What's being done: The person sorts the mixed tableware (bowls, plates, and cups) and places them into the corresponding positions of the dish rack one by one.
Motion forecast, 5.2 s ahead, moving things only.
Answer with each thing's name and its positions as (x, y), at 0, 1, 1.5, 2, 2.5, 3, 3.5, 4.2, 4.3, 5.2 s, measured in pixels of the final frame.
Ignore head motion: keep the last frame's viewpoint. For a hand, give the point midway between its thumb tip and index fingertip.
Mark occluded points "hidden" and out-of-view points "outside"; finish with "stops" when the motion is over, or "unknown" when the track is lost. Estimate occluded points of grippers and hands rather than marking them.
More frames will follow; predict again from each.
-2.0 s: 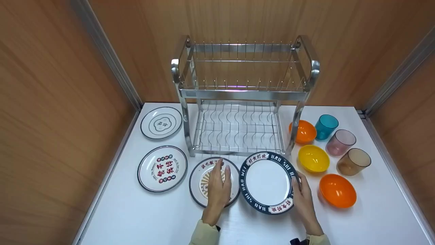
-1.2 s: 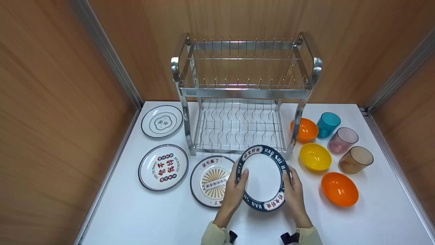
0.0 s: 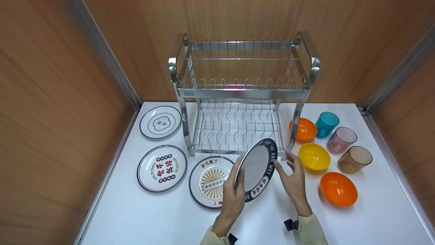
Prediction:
white plate with dark teal lettered rim: (256, 169) (237, 156) (230, 148) (217, 138) (206, 125) (186, 103) (162, 87) (157, 68) (158, 65) (180, 47)
left hand: (240, 164) (219, 157) (211, 154) (197, 149) (182, 138) (162, 121) (139, 106) (135, 83) (135, 78) (159, 38)
right hand: (278, 157) (284, 141) (284, 137) (285, 134) (284, 137) stops

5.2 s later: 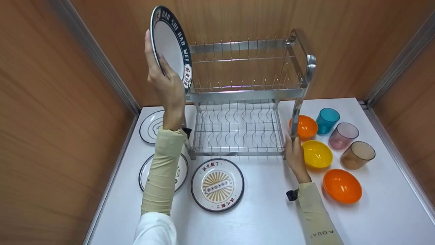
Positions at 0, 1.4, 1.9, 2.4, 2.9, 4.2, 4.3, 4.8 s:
left hand: (151, 44) (162, 42) (164, 46) (164, 61) (166, 88) (180, 155) (180, 159) (186, 175)

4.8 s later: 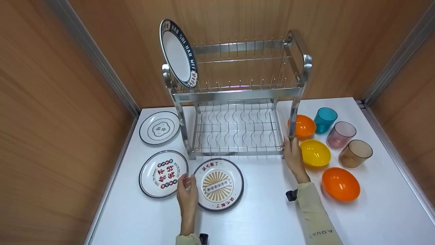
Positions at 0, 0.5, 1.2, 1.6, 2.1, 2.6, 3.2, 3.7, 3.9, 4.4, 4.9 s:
white plate with yellow sunburst: (217, 184) (217, 184) (217, 184) (218, 184) (226, 182) (236, 175) (243, 169) (246, 167) (246, 167) stops
left hand: (186, 175) (187, 182) (189, 186) (191, 182) (198, 178) (206, 171) (212, 164) (215, 162) (216, 160) (222, 154) (213, 147)
right hand: (282, 138) (282, 139) (286, 145) (286, 149) (279, 155) (261, 166) (240, 191) (244, 180) stops

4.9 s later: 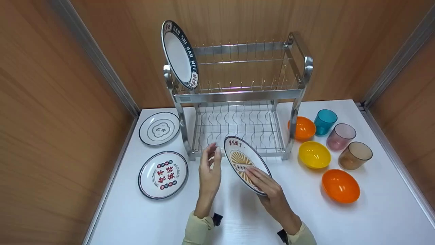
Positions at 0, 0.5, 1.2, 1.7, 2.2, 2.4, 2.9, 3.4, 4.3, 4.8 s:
white plate with yellow sunburst: (247, 165) (245, 165) (249, 163) (245, 159) (241, 149) (236, 143) (227, 122) (217, 104) (208, 82) (202, 73)
left hand: (213, 148) (193, 140) (185, 135) (187, 132) (186, 135) stops
right hand: (247, 180) (245, 181) (247, 179) (244, 176) (240, 168) (236, 162) (226, 144) (215, 129) (206, 110) (196, 100)

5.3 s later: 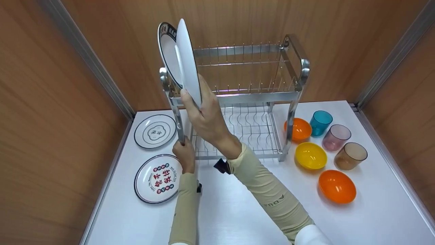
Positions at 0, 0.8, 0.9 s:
white plate with yellow sunburst: (189, 63) (184, 48) (185, 47)
right hand: (182, 83) (173, 62) (175, 60)

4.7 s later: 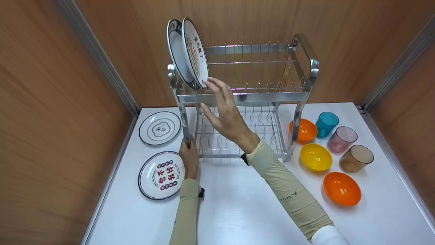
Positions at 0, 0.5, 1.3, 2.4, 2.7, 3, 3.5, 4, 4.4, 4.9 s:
white plate with red characters: (163, 175) (163, 175) (163, 175) (164, 175) (165, 177) (171, 181) (192, 182) (213, 179) (221, 177) (224, 174)
left hand: (190, 140) (189, 144) (154, 169) (139, 189) (138, 189) (143, 190) (162, 188) (181, 180) (188, 175) (194, 169)
right hand: (201, 94) (217, 100) (246, 121) (250, 144) (247, 151) (247, 155) (241, 165) (237, 170) (238, 172) (225, 191)

